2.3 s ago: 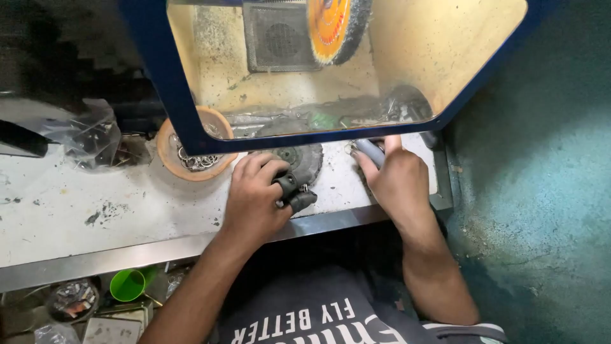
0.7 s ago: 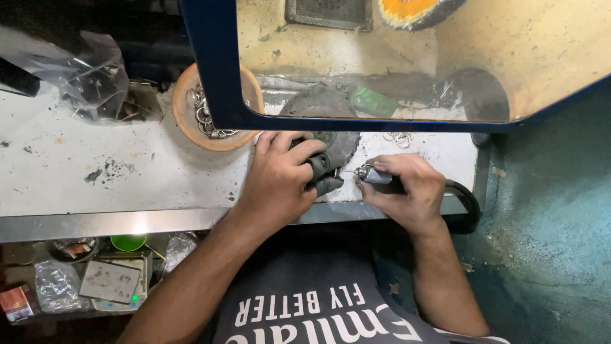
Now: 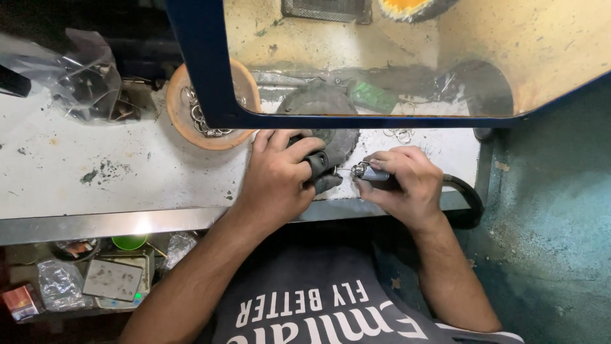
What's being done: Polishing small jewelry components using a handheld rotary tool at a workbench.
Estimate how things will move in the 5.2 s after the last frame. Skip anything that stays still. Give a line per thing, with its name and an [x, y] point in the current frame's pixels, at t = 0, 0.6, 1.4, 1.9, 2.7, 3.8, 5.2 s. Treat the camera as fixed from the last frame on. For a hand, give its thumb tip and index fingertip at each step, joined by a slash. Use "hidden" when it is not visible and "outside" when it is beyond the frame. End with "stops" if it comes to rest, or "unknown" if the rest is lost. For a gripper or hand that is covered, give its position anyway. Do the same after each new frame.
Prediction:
handheld rotary tool: [375, 173] [377, 174] [373, 171] [374, 174] [376, 175] [385, 155] [381, 146]
small silver ring: [335, 170] [336, 171] [335, 170] [335, 173] [335, 173] hidden [326, 161]
left hand: [308, 176]/[318, 172] [309, 178]/[317, 171] [312, 176]/[320, 169] [310, 177]/[319, 171] [309, 182]/[317, 174] [308, 177]/[316, 174] [319, 172]/[325, 152]
right hand: [354, 175]/[374, 166] [357, 176]/[376, 165] [355, 175]/[372, 165] [355, 178]/[371, 164] [357, 177]/[375, 167] [353, 168]/[387, 141] [348, 160]/[388, 133]

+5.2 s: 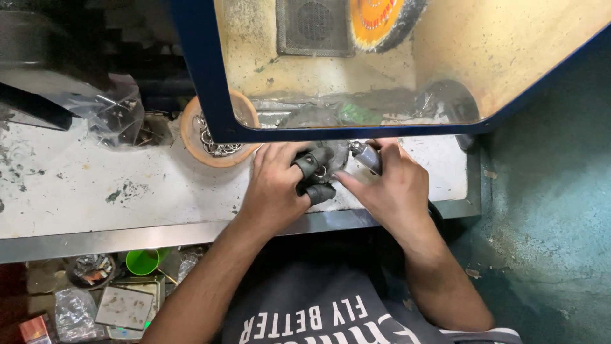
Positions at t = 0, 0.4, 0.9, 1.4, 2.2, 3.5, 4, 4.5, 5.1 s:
handheld rotary tool: [368, 157] [369, 155] [368, 153] [368, 161] [382, 177] [365, 183] stops
small silver ring: [320, 172] [326, 175] [326, 178] [330, 180] stops
left hand: [314, 183]/[318, 164] [323, 186]/[318, 163] [335, 190]/[318, 166] [329, 188]/[320, 176] [330, 191]/[319, 178] [327, 189]/[319, 180] stops
right hand: [340, 171]/[373, 145] [341, 175]/[373, 145] [338, 173]/[375, 143] [336, 180]/[373, 144] [366, 181]/[380, 169] [348, 186]/[358, 172] stops

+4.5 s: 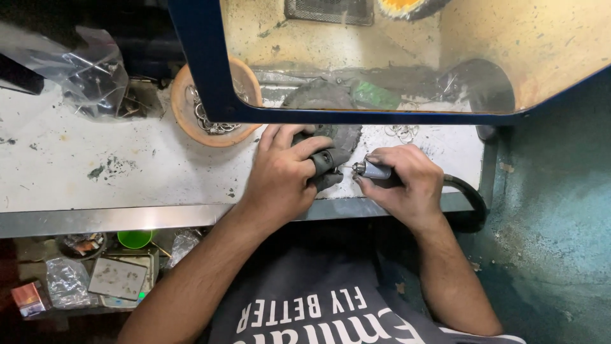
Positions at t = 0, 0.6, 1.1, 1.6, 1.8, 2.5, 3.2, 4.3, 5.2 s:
handheld rotary tool: [376, 171] [374, 172] [374, 173] [373, 173] [376, 173] [412, 169] [411, 172] [375, 170] [418, 162]
left hand: [330, 177]/[325, 167] [331, 177]/[324, 169] [327, 177]/[328, 167] [331, 179]/[328, 167] [332, 181]/[327, 168] [340, 176]/[326, 161] [340, 186]/[330, 167] [341, 179]/[333, 162] [322, 178]/[321, 168]
right hand: [355, 174]/[370, 161] [355, 176]/[367, 162] [355, 177]/[367, 163] [355, 177]/[365, 162] [356, 179]/[370, 163] [390, 165]/[417, 162] [390, 170]/[415, 164] [356, 174]/[370, 161] [397, 157]/[420, 152]

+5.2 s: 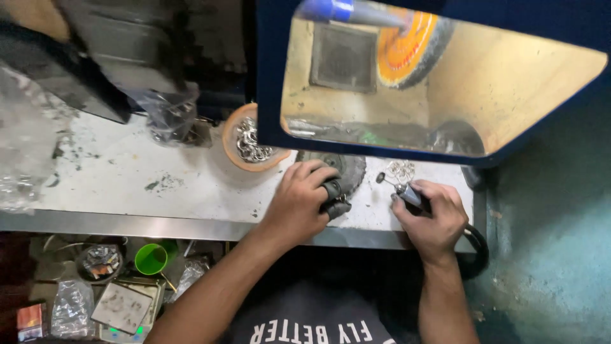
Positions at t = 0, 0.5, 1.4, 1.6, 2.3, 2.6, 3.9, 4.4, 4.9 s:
handheld rotary tool: [411, 196] [412, 199] [409, 206] [410, 199] [445, 200] [450, 194] [457, 156] [424, 169] [385, 175]
left hand: [331, 204]/[331, 195] [280, 188]/[280, 161] [271, 240]/[262, 231] [252, 237]/[246, 236] [283, 234]/[290, 221] [285, 237]/[294, 221] [285, 229]/[289, 217] [286, 236]/[295, 219] [291, 239]/[300, 223]
right hand: [394, 192]/[412, 187] [404, 196]/[415, 188] [393, 204]/[406, 193] [394, 200]/[408, 186] [423, 197]/[449, 189] [427, 192]/[455, 170] [443, 161]/[452, 132] [415, 171]/[423, 158] [376, 185]/[378, 183]

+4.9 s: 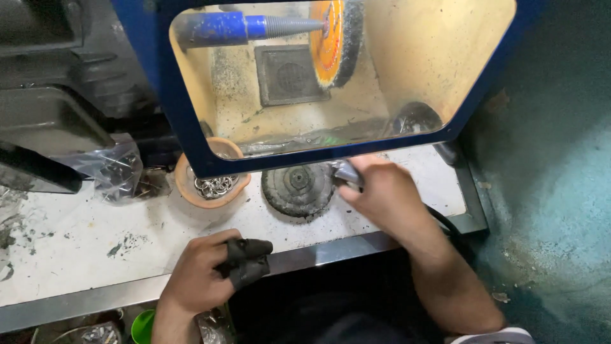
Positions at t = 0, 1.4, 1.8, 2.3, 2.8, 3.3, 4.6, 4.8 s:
handheld rotary tool: [349, 174] [328, 176] [332, 173] [333, 174] [361, 182] [348, 186] [365, 169] [363, 168]
left hand: [261, 266]/[269, 247] [260, 264]/[266, 244] [299, 231]/[295, 197] [310, 218]/[305, 202] [314, 215]/[306, 200] [316, 215]/[308, 200] [321, 215]/[307, 202] [322, 214]/[308, 203]
right hand: [343, 187]/[346, 184] [319, 199]/[326, 166] [317, 201]/[333, 169] [319, 205]/[331, 165] [335, 203]/[357, 163] [334, 192]/[345, 170] [359, 175]/[371, 158] [354, 170]/[367, 158]

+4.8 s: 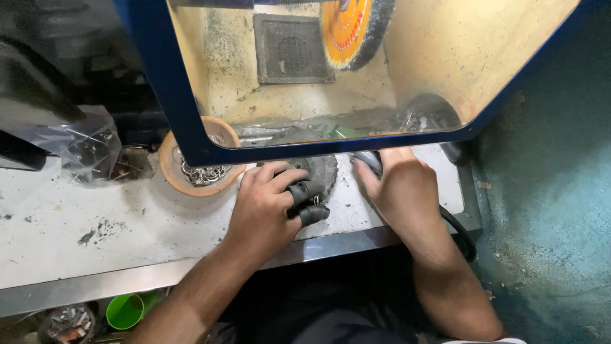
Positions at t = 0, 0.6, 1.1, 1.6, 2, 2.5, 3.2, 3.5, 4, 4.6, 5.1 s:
handheld rotary tool: [369, 161] [368, 182] [357, 198] [358, 198] [358, 197] [358, 198] [356, 198] [358, 197] [354, 198] [355, 198] [359, 198]
right hand: [360, 163]/[374, 151] [359, 187]/[366, 170] [339, 204]/[352, 190] [338, 204]/[353, 190] [343, 205]/[351, 188] [341, 207]/[352, 189] [338, 207]/[351, 189] [342, 202]/[352, 188] [337, 208]/[349, 189] [337, 210]/[349, 189] [341, 206]/[352, 189]

